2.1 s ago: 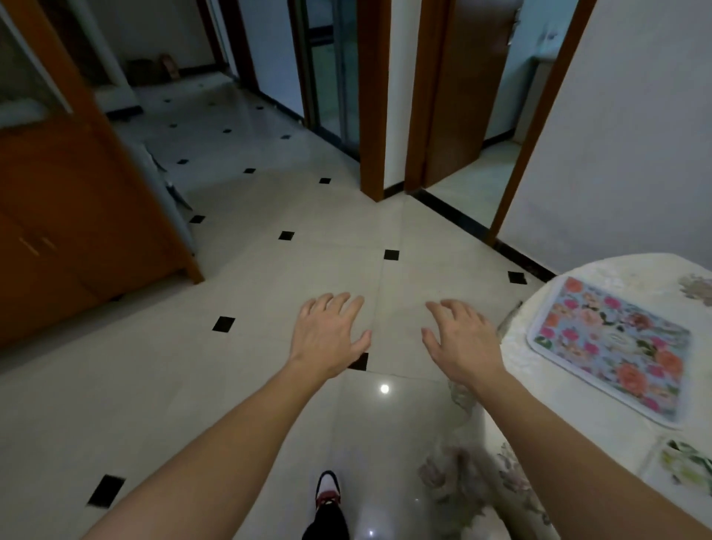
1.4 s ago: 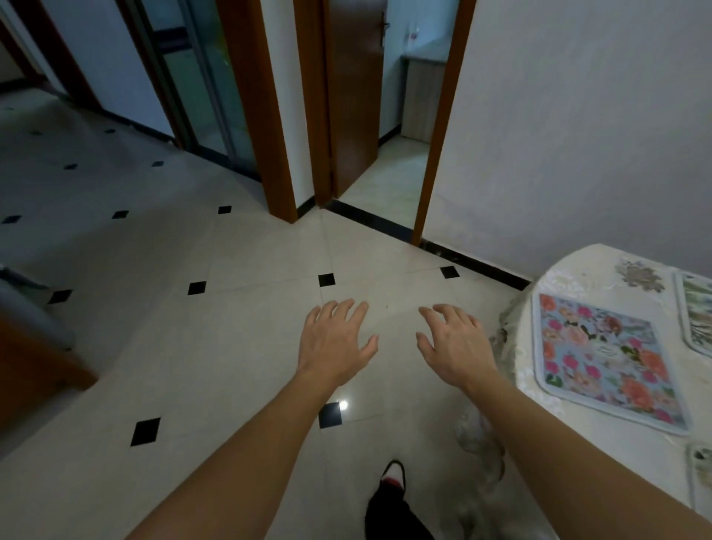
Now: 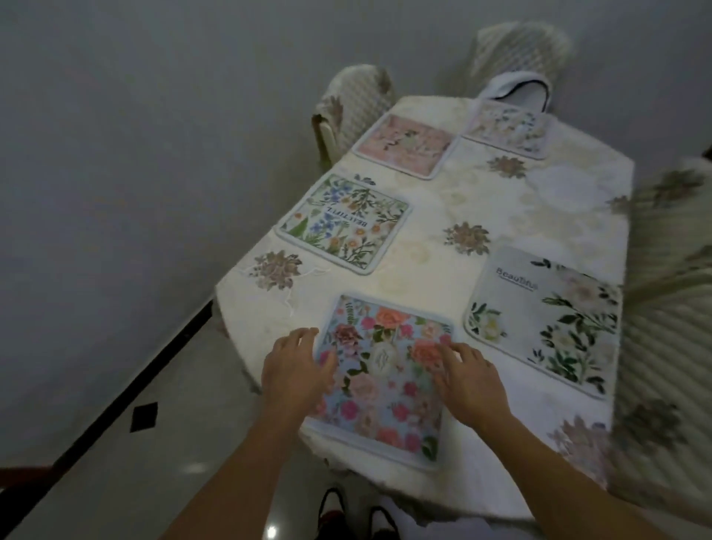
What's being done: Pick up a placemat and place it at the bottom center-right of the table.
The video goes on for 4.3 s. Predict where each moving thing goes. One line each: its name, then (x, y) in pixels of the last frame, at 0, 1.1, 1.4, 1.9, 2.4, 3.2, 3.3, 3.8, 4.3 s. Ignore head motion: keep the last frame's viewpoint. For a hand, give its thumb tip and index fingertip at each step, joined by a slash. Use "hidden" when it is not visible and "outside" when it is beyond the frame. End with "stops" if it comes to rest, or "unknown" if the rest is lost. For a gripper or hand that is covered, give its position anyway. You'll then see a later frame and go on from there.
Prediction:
blue placemat with pink roses: (380, 373) (379, 373) (388, 354) (416, 299) (516, 349) outside outside outside outside
left hand: (332, 354)/(313, 339) (330, 340)/(330, 347) (330, 317)/(331, 322) (347, 248)/(345, 261) (453, 278)/(444, 290) outside outside outside outside
right hand: (436, 374)/(442, 353) (445, 377)/(445, 387) (466, 350)/(463, 355) (515, 285)/(507, 293) (653, 383)/(634, 384) outside outside outside outside

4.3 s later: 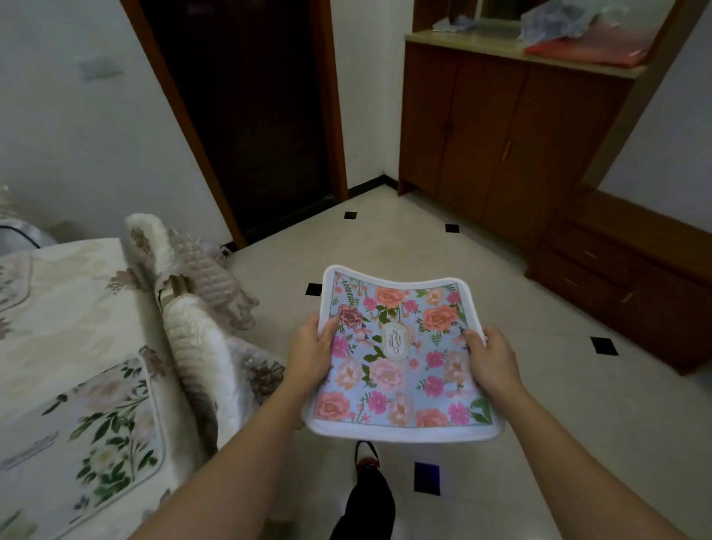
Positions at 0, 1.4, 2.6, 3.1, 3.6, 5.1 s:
blue placemat with pink roses: (398, 354) (293, 177) (99, 215) (49, 269) (49, 306) (70, 319)
left hand: (335, 319)/(338, 327) (255, 169)/(256, 175) (51, 230)/(66, 237) (8, 291)/(25, 299) (34, 327)/(37, 335) (61, 338)/(62, 346)
right hand: (469, 332)/(466, 341) (321, 153)/(321, 159) (102, 181)/(106, 186) (37, 239)/(46, 242) (34, 278)/(47, 278) (59, 293)/(71, 291)

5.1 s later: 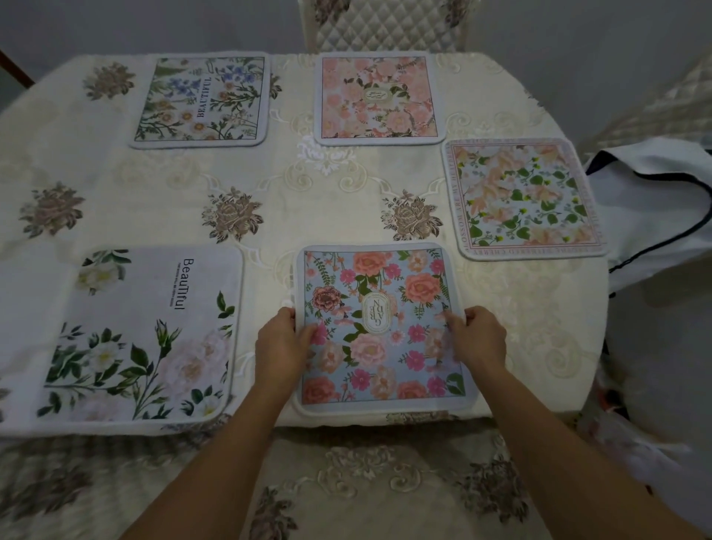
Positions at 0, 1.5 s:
left hand: (316, 323)/(303, 323) (341, 317)/(323, 283)
right hand: (445, 311)/(458, 322) (404, 316)/(424, 283)

